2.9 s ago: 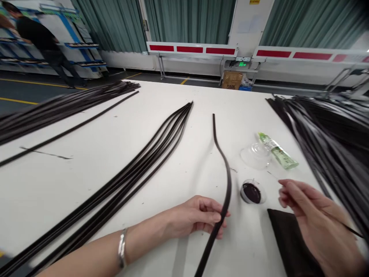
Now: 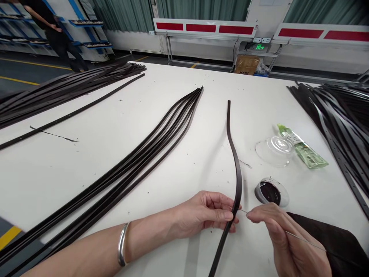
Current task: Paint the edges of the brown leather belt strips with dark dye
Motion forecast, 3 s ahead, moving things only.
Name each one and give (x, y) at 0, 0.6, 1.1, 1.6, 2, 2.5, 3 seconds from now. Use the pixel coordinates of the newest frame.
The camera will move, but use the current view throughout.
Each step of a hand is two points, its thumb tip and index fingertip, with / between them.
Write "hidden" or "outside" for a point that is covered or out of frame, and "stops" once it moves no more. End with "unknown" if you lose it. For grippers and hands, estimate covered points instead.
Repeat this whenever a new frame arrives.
thin metal dye applicator: (290, 233) (291, 237) (309, 229) (277, 188) (317, 221) (291, 237) (285, 241)
left hand: (236, 218)/(238, 209) (239, 217)/(241, 209) (236, 217)/(239, 209) (233, 225)/(240, 223) (233, 220)/(234, 216) stops
right hand: (270, 225)/(255, 223) (267, 227)/(253, 223) (283, 215)/(265, 208) (250, 175)/(258, 175) (293, 207)/(279, 182) (275, 228)/(259, 226) (265, 228)/(250, 228)

